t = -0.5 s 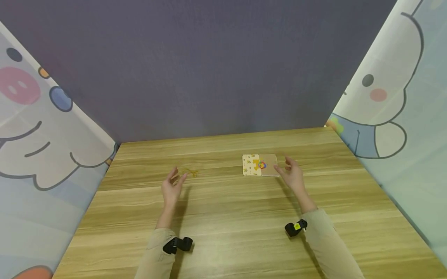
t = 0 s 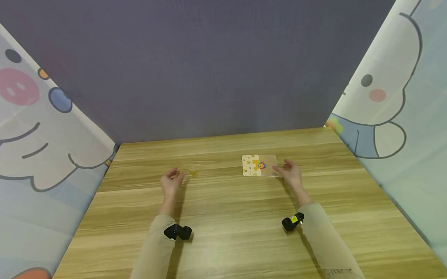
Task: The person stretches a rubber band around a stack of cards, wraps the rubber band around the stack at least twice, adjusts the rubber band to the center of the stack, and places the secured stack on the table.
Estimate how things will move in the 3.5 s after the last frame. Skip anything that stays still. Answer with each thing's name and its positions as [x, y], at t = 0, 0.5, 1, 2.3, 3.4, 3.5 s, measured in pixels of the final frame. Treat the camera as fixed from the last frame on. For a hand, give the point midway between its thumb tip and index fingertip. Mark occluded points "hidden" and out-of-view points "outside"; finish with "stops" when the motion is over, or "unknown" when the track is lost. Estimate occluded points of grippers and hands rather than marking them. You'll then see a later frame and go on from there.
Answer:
left hand: [177, 173] [180, 173] [181, 173] [181, 173] [193, 165] [193, 165]
right hand: [282, 164] [279, 166] [276, 169] [273, 171] [275, 166] [275, 165]

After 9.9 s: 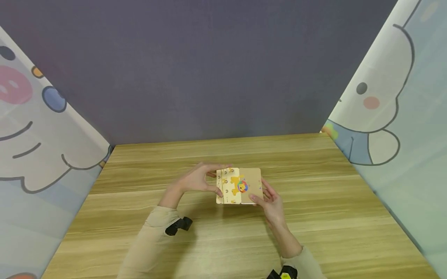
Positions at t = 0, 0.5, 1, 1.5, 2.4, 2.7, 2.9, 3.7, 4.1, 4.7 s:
stack of cards with a cartoon lion: [239, 186] [239, 185] [239, 187] [240, 186] [242, 185] [244, 183] [244, 184] [244, 181] [241, 180] [244, 170]
yellow rubber band: [221, 184] [221, 183] [220, 185] [222, 185] [225, 184] [225, 183] [226, 183] [227, 179] [225, 179] [226, 169]
left hand: [226, 183] [224, 177] [225, 176] [227, 179] [225, 184] [225, 191] [227, 193] [228, 189] [221, 183] [221, 180]
right hand: [256, 190] [259, 188] [258, 189] [260, 190] [262, 189] [264, 189] [264, 189] [263, 186] [262, 184] [264, 174]

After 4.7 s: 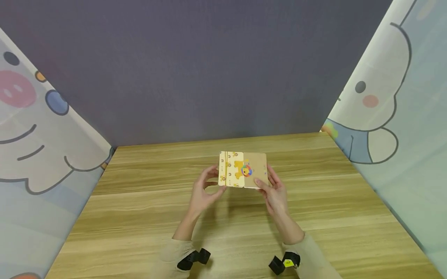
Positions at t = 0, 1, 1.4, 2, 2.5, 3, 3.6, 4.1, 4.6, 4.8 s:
left hand: [220, 179] [221, 184] [224, 186] [224, 185] [229, 187] [235, 192] [226, 184] [217, 166] [218, 163] [218, 163]
right hand: [263, 174] [257, 168] [256, 169] [254, 169] [253, 171] [254, 170] [256, 173] stops

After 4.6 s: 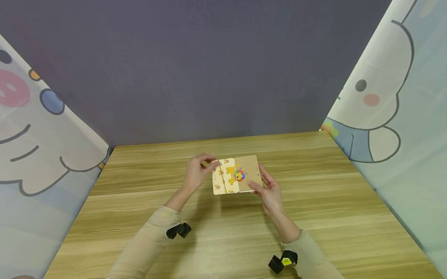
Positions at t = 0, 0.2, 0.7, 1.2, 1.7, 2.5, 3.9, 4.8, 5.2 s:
yellow rubber band: [223, 177] [222, 177] [222, 178] [223, 177] [222, 177] [224, 179] [230, 165] stops
left hand: [217, 163] [217, 163] [222, 163] [221, 162] [223, 161] [225, 164] [214, 174] [225, 188] [228, 188]

